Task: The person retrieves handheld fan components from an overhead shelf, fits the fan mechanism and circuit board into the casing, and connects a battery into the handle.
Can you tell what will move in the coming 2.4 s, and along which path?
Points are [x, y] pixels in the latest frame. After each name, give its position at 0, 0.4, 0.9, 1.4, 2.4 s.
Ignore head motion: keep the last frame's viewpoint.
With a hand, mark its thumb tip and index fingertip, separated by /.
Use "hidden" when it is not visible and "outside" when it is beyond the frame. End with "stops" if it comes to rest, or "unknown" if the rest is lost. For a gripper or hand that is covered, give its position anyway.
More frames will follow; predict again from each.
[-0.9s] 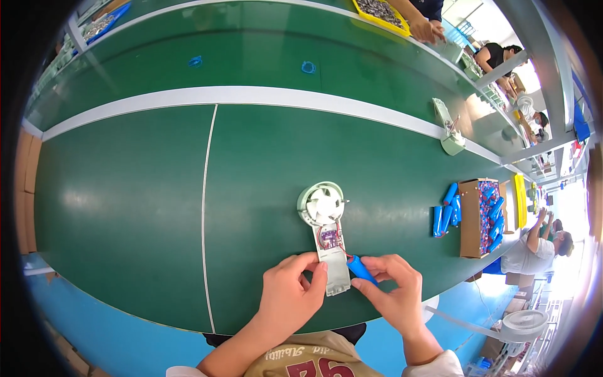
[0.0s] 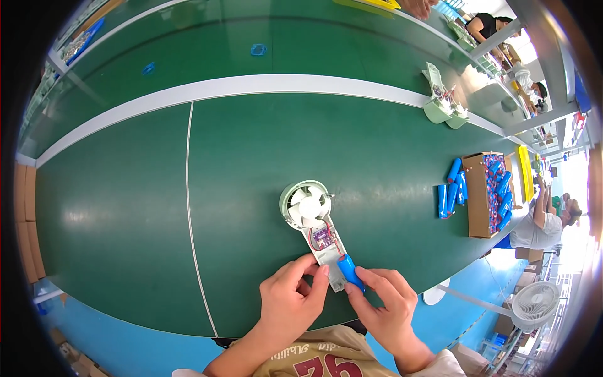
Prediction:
blue cylindrical battery: [351, 272] [341, 266] [337, 261] [337, 267] [335, 272]
left hand: [323, 270]/[320, 257] [324, 269]/[320, 258] [328, 270]/[321, 257] [313, 264]/[305, 248] [313, 241]/[307, 239]
right hand: [353, 287]/[360, 271] [345, 281]/[350, 269] [339, 275]/[345, 270] [345, 269]/[353, 248] [323, 251]/[324, 247]

